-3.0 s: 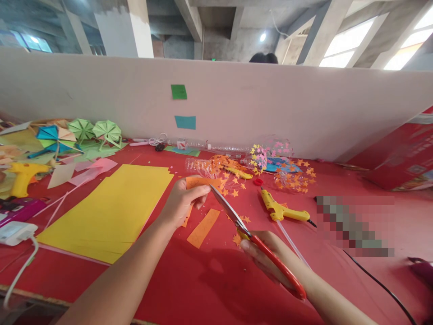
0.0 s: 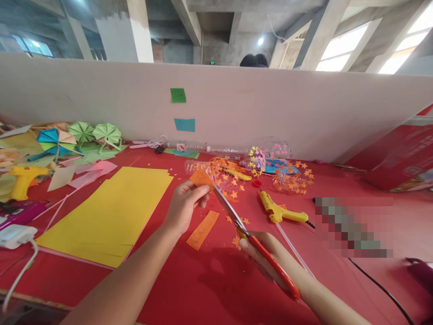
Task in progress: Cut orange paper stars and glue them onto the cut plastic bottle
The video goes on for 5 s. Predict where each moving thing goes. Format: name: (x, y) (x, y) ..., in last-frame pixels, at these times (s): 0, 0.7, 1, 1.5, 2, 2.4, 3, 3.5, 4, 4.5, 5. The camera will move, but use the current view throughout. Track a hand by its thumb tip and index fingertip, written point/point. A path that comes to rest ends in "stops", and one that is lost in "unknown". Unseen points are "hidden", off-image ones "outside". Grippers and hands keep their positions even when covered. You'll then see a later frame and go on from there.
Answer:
orange paper piece with star cutouts: (201, 178) (199, 178) (199, 178) (200, 178) (197, 182) (202, 192) (202, 191) (201, 190) (201, 182) (208, 175) (216, 179)
left hand: (208, 186)/(204, 193) (207, 188)/(204, 197) (206, 189)/(204, 197) (205, 189)/(203, 196) (208, 189)/(204, 198) (213, 193)/(208, 209) (212, 194)/(206, 208) (212, 194)/(206, 206) (208, 191)/(205, 203) (210, 189)/(210, 197) (205, 186)/(204, 195)
right hand: (233, 242)/(256, 258) (231, 242)/(253, 259) (230, 246)/(254, 261) (231, 243)/(257, 259) (234, 244)/(255, 262) (233, 243)/(252, 264) (234, 244)/(251, 266) (231, 245)/(253, 265) (233, 242)/(257, 262) (231, 243)/(255, 261) (236, 243)/(254, 264)

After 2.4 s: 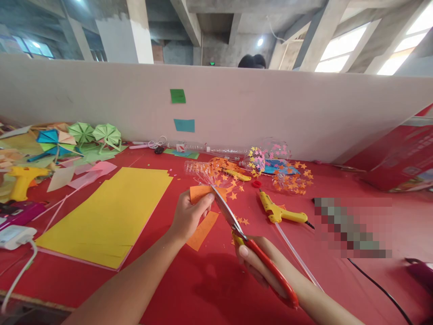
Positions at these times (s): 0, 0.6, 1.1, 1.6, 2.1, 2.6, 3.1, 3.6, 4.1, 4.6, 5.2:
orange paper piece with star cutouts: (201, 192) (201, 191) (201, 190) (200, 183) (207, 175) (215, 179) (216, 180) (216, 180) (216, 180) (215, 180) (209, 178)
left hand: (212, 194)/(208, 209) (211, 195)/(205, 209) (211, 195)/(205, 207) (208, 191)/(204, 203) (209, 190)/(209, 198) (205, 187)/(203, 196) (204, 188)/(204, 197) (205, 189)/(205, 196) (205, 189)/(204, 196) (205, 188)/(204, 196) (207, 193)/(207, 200)

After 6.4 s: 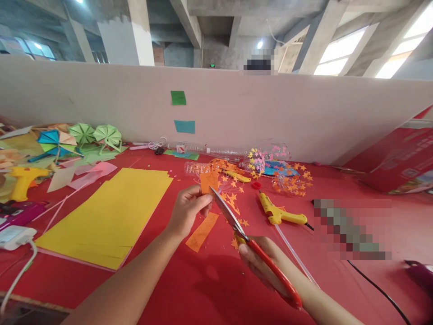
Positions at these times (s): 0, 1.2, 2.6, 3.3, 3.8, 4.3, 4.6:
orange paper piece with star cutouts: (209, 181) (218, 190) (221, 189) (218, 191) (221, 187) (225, 191) (225, 190)
left hand: (210, 196)/(213, 202) (206, 189)/(205, 197) (208, 189)/(207, 197) (205, 189)/(205, 197) (207, 192)/(205, 202) (211, 195)/(209, 207) (211, 195)/(208, 208)

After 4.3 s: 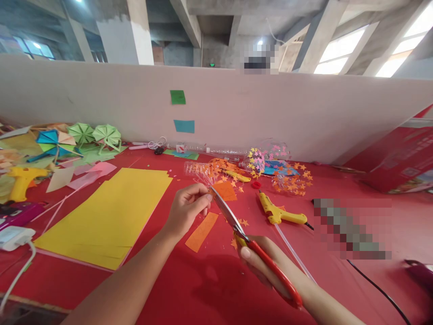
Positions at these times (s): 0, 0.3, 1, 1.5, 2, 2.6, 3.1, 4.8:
red and yellow scissors: (244, 238) (245, 238) (246, 239) (267, 215) (311, 204) (273, 215) (250, 228) (233, 262)
orange paper piece with star cutouts: (225, 190) (225, 189) (223, 188) (239, 217) (267, 210) (233, 214) (223, 222) (184, 224)
left hand: (211, 195)/(208, 206) (210, 195)/(208, 208) (210, 195)/(209, 209) (226, 218)/(223, 228) (234, 234)/(230, 245) (235, 208)/(242, 224) (227, 229)/(218, 237) (186, 224)/(183, 235)
right hand: (237, 247)/(255, 267) (233, 242)/(254, 266) (232, 245)/(255, 264) (247, 228)/(260, 245) (273, 213)/(284, 234) (253, 223)/(261, 232) (245, 238)/(267, 246) (246, 267)/(254, 277)

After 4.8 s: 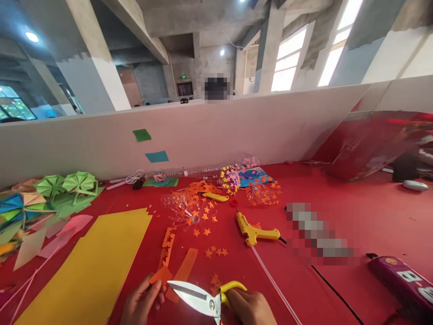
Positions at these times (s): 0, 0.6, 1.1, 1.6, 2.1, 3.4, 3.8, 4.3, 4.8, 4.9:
red and yellow scissors: (214, 306) (235, 283) (220, 265) (212, 264) (214, 266) (211, 269) (212, 268) (213, 268) stops
orange paper piece with star cutouts: (161, 276) (162, 273) (180, 233) (180, 230) (185, 234) (183, 235) (183, 236) (183, 236) (182, 234) (183, 238)
left hand: (161, 278)/(162, 288) (164, 279)/(163, 293) (183, 237)/(180, 248) (185, 234)/(187, 240) (190, 238)/(191, 247) (188, 239)/(188, 249) (188, 239)/(188, 249) (188, 240)/(188, 249) (186, 237)/(188, 249) (184, 234)/(185, 249)
right hand: (227, 308)/(234, 320) (227, 290)/(248, 301) (208, 283)/(221, 288) (202, 279)/(217, 290) (206, 279)/(220, 291) (205, 282)/(222, 296) (205, 280)/(221, 298) (207, 280)/(220, 299) (206, 278)/(223, 293) (207, 276)/(224, 291)

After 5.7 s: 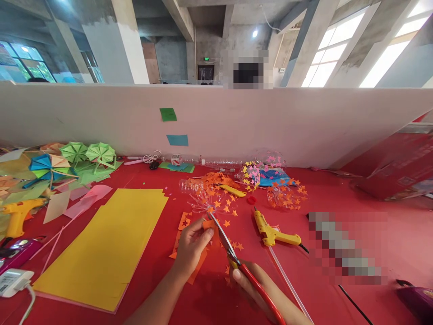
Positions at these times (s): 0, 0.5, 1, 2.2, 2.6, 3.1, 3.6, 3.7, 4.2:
orange paper piece with star cutouts: (208, 225) (208, 226) (207, 225) (198, 215) (195, 216) (195, 216) (196, 216) (196, 216) (191, 222)
left hand: (213, 229)/(213, 238) (213, 230)/(213, 239) (213, 231)/(213, 238) (205, 222)/(205, 237) (205, 223)/(204, 235) (204, 223)/(203, 235) (204, 223)/(202, 235) (203, 223)/(202, 236) (209, 225)/(204, 242)

